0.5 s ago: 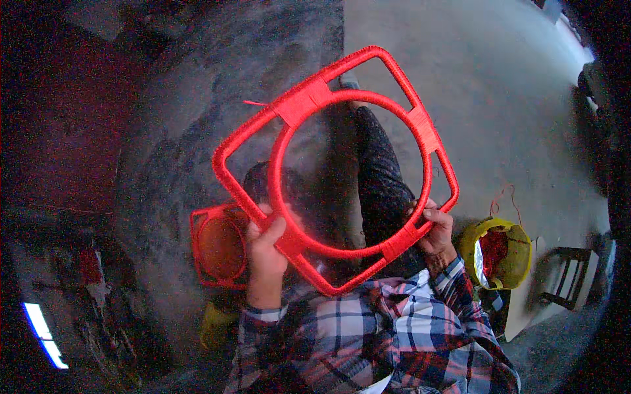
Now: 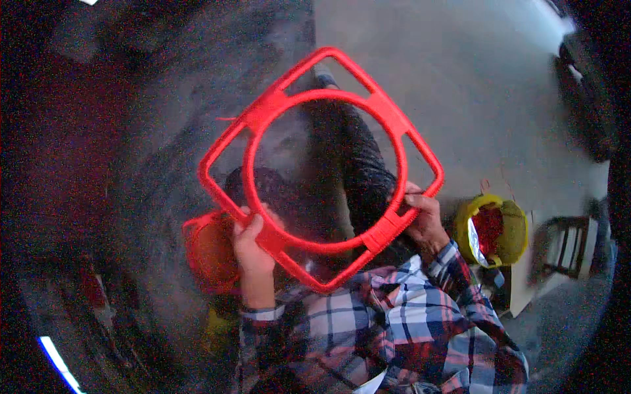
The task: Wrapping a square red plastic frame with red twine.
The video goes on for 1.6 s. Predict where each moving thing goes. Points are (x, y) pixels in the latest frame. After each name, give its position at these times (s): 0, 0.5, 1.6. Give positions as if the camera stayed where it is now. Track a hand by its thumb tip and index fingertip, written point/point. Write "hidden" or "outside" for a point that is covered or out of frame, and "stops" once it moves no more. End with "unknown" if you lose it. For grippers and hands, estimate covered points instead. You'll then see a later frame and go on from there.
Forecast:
red twine-wrapped square frame: (323, 170) (330, 175) (186, 217)
left hand: (260, 217)/(255, 208) (305, 233)/(272, 205) (195, 253)/(184, 242)
right hand: (411, 197)/(397, 189) (405, 197)/(390, 190) (420, 186)/(390, 176)

